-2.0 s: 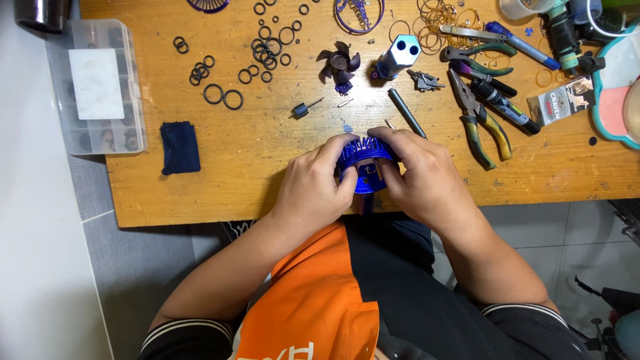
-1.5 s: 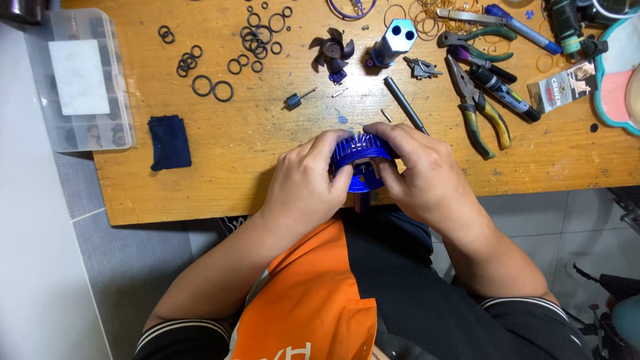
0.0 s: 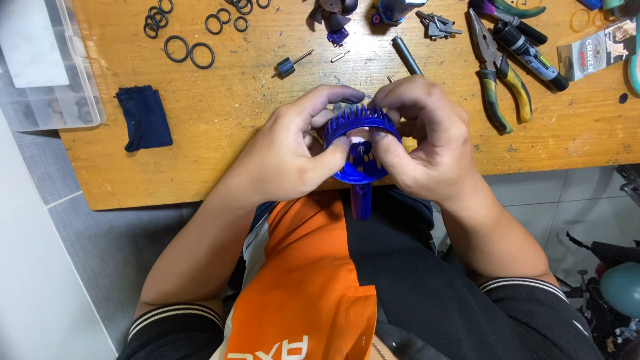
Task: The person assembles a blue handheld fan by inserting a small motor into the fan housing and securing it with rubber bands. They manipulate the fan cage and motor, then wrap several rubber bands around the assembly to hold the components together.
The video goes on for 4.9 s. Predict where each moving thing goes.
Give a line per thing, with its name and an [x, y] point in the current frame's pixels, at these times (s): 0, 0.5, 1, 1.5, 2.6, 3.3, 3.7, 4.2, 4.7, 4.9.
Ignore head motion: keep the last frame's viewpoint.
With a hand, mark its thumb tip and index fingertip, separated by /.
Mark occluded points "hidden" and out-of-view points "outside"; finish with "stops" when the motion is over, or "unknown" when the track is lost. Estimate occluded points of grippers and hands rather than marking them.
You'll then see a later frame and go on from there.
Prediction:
blue fan housing with handle: [361, 148] [372, 125] [353, 159] [326, 164] [272, 150] [345, 121] [350, 115] [352, 109] [345, 89] [339, 85]
large black rubber ring: [202, 55] [202, 55] [202, 55] [202, 55] [202, 55] [202, 55] [202, 55] [198, 49] [296, 95] [323, 103]
left hand: [351, 142]/[366, 100] [345, 137]/[358, 80] [335, 171]/[349, 118] [299, 173]/[324, 124] [238, 158]/[266, 105] [327, 132]/[337, 78] [329, 133]/[324, 85] [215, 75]/[206, 52] [289, 114]/[295, 107] [314, 120]/[321, 109]
right hand: [377, 126]/[382, 106] [385, 116]/[397, 71] [355, 178]/[357, 138] [385, 110]/[386, 94] [358, 77]/[331, 54] [376, 83]/[380, 76] [377, 65]/[402, 60] [415, 61]/[428, 40] [368, 98]/[363, 69] [369, 102]/[364, 75]

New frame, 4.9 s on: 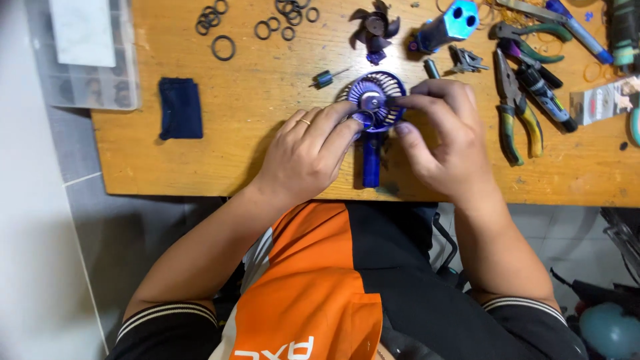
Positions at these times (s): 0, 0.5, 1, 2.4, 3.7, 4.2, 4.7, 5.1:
blue fan housing with handle: [376, 105] [379, 106] [378, 120] [389, 137] [387, 136] [388, 136] [378, 139] [381, 141]
large black rubber ring: [362, 120] [383, 110] [379, 120] [388, 143] hidden hidden hidden hidden
left hand: [351, 134]/[357, 124] [350, 123]/[335, 104] [368, 134]/[353, 102] [374, 146]/[370, 114] [371, 145]/[375, 97] [368, 143]/[373, 99] [357, 146]/[369, 107] [360, 149]/[375, 109]
right hand: [401, 124]/[400, 99] [393, 114]/[396, 117] [392, 117]/[397, 121] [386, 147]/[405, 104] [397, 141]/[404, 108] [399, 141]/[405, 107] [392, 143]/[399, 117] [393, 147]/[400, 120]

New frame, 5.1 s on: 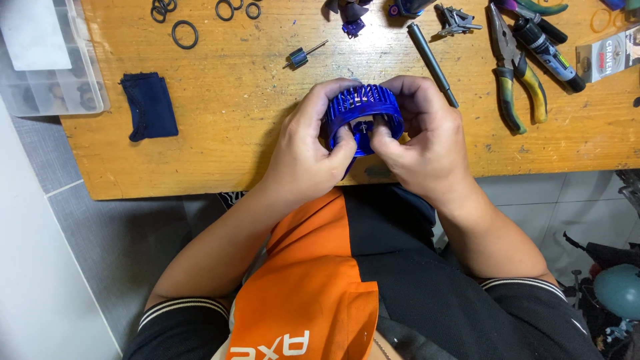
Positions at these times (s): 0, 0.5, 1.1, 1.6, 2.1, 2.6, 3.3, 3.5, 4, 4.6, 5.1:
blue fan housing with handle: [364, 119] [364, 118] [373, 123] [376, 128] [377, 130] [373, 132] [371, 137] [360, 136] [356, 130] stops
left hand: [342, 131]/[353, 84] [343, 129]/[356, 87] [347, 142]/[359, 87] [343, 143]/[353, 83] [353, 146]/[358, 100] [345, 142]/[352, 101] [348, 146]/[352, 105] [340, 132]/[347, 101] [341, 126]/[346, 99] [343, 127]/[342, 92] [345, 138]/[349, 96]
right hand: [379, 124]/[384, 94] [377, 126]/[382, 96] [391, 134]/[385, 86] [397, 126]/[387, 96] [404, 126]/[400, 90] [398, 125]/[394, 94] [395, 131]/[393, 103] [387, 129]/[408, 90] [358, 135]/[366, 115] [364, 124]/[368, 112] [365, 128]/[373, 118]

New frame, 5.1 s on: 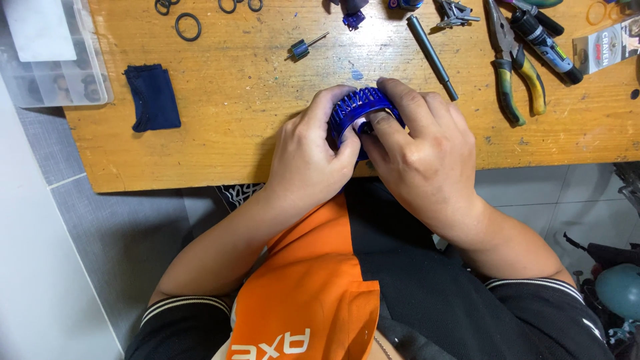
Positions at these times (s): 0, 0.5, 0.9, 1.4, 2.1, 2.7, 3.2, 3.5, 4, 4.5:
blue fan housing with handle: [363, 121] [359, 108] [363, 101] [360, 101] [360, 110] [360, 109] [357, 107] [357, 108] [358, 102] [359, 98]
left hand: [349, 130]/[352, 89] [350, 120]/[346, 78] [225, 60]/[204, 27] [203, 54]/[189, 46] [205, 54]/[194, 46] stops
right hand: [368, 120]/[376, 109] [365, 116]/[361, 96] [368, 118]/[361, 92] [368, 114]/[367, 92] [366, 106]/[369, 103] [371, 113]/[372, 95] [358, 125]/[380, 95] [357, 118]/[377, 92] [374, 92]/[377, 96] [367, 89]/[380, 96]

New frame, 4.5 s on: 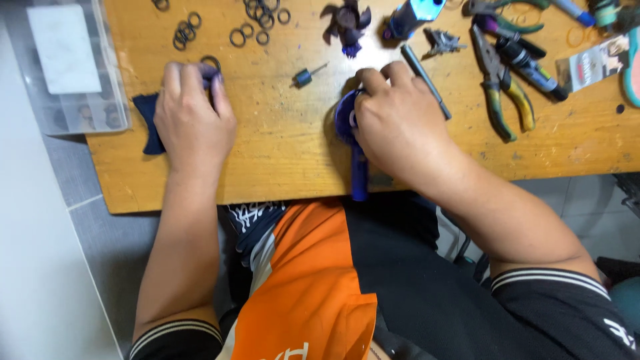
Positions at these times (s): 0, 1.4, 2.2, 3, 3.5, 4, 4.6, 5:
blue fan housing with handle: [358, 120] [363, 122] [374, 33] [363, 41] [365, 39] [364, 36] [373, 56] [368, 57]
large black rubber ring: [209, 67] [364, 119] [375, 31] [359, 34] hidden hidden hidden hidden
left hand: [217, 82]/[208, 77] [349, 133]/[333, 96] [358, 55]/outside [354, 60]/[343, 14] [354, 63]/[346, 5] [347, 50]/outside [351, 76]/[351, 19] [346, 76]/[350, 22]
right hand: [365, 111]/[378, 117] [372, 120]/[378, 116] [392, 33]/[400, 27] [382, 48]/[377, 36] [367, 55]/[383, 37] [371, 70]/[393, 32] [390, 71]/[399, 16] [384, 69]/[386, 21]

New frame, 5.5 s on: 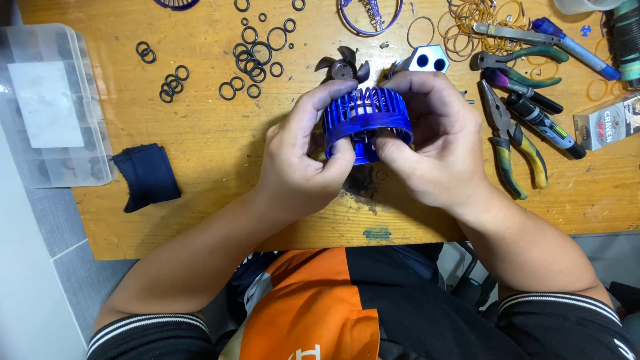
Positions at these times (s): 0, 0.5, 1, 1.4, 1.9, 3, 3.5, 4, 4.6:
right hand: [382, 135]/[387, 89] [384, 122]/[384, 87] [387, 121]/[384, 95] [387, 120]/[426, 98] [385, 131]/[386, 85] [390, 125]/[382, 90] [389, 127]/[383, 90] [387, 124]/[383, 92] [390, 128]/[392, 80]

